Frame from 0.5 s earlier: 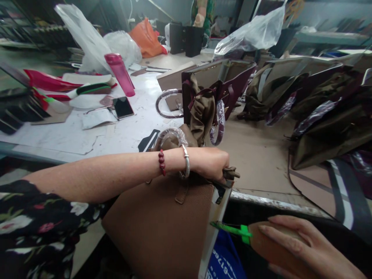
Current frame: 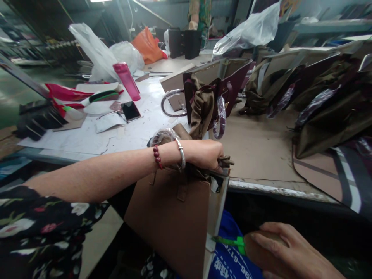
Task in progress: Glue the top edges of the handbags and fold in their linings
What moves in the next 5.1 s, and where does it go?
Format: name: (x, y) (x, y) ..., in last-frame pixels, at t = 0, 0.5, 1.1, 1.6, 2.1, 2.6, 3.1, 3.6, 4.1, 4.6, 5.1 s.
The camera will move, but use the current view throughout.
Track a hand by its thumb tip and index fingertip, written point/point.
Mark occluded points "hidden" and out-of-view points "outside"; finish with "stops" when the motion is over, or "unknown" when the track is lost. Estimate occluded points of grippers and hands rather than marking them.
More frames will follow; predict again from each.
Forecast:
tan handbag with olive lining: (174, 208) (154, 216) (141, 228) (136, 226) (141, 198) (146, 171) (150, 162) (146, 170) (116, 131) (96, 167) (93, 179)
amber glue bottle with green nozzle: hidden (285, 231) (286, 231) (277, 236) (268, 241) (245, 203) (233, 182) (230, 177) (225, 183) (226, 192) (219, 205)
left hand: (223, 173)/(215, 170) (210, 176)/(202, 171) (203, 184)/(195, 176) (198, 180)/(192, 169) unknown

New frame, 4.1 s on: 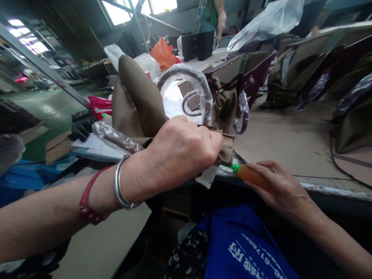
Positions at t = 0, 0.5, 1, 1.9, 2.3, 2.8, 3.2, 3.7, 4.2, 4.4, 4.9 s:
tan handbag with olive lining: (160, 124) (151, 151) (151, 159) (148, 169) (146, 182) (152, 179) (156, 176) (160, 176) stops
amber glue bottle with green nozzle: (251, 176) (253, 185) (247, 198) (248, 199) (246, 199) (240, 210) (241, 208) (238, 211) (239, 209) (236, 228) (234, 234)
left hand: (206, 140)/(201, 146) (195, 167)/(195, 167) (186, 180)/(190, 172) (170, 195)/(182, 188) (166, 211)/(180, 201) (168, 207)/(180, 200) (169, 200)/(179, 194) (179, 204)/(180, 195) (178, 203)/(179, 194) (174, 201)/(180, 194) (183, 201)/(180, 193)
right hand: (248, 181)/(247, 164) (251, 190)/(249, 173) (246, 204)/(241, 187) (246, 205)/(243, 187) (242, 205)/(242, 186) (238, 214)/(236, 195) (237, 212)/(237, 195) (235, 214)/(234, 197) (235, 216)/(233, 198) (232, 231)/(228, 211) (229, 238)/(226, 215)

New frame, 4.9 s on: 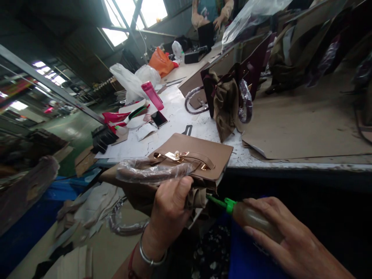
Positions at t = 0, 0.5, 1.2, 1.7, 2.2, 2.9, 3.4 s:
amber glue bottle with green nozzle: (253, 220) (250, 252) (254, 220) (255, 216) (253, 224) (251, 213) (247, 244)
left hand: (197, 190)/(194, 184) (193, 187)/(192, 182) (193, 187)/(193, 183) (192, 187)/(193, 183) (193, 187)/(193, 184) (195, 186)/(193, 184) (195, 183)/(194, 182)
right hand: (249, 225)/(243, 203) (245, 260)/(237, 225) (250, 229)/(244, 205) (251, 229)/(247, 204) (246, 233)/(242, 207) (245, 218)/(243, 197) (242, 254)/(230, 230)

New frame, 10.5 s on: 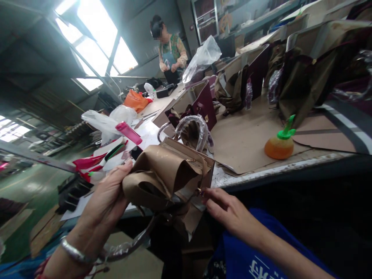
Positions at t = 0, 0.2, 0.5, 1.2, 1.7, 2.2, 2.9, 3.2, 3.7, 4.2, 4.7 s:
tan handbag with olive lining: (171, 186) (173, 191) (177, 190) (172, 183) (174, 179) (175, 187) (189, 195) (178, 196) (191, 184) (207, 157) (254, 159)
amber glue bottle with green nozzle: (280, 146) (280, 146) (280, 146) (280, 146) (280, 146) (280, 146) (280, 146) (280, 146) (280, 146) (286, 145) (364, 146)
right hand: (208, 198)/(205, 198) (195, 191)/(194, 196) (180, 199)/(175, 195) (182, 207)/(175, 207) (182, 196)/(178, 194) (185, 193)/(171, 191) (216, 175)/(199, 173) (254, 164)/(253, 178) (272, 165)/(278, 177) (279, 154)/(294, 136) (332, 153)/(353, 140)

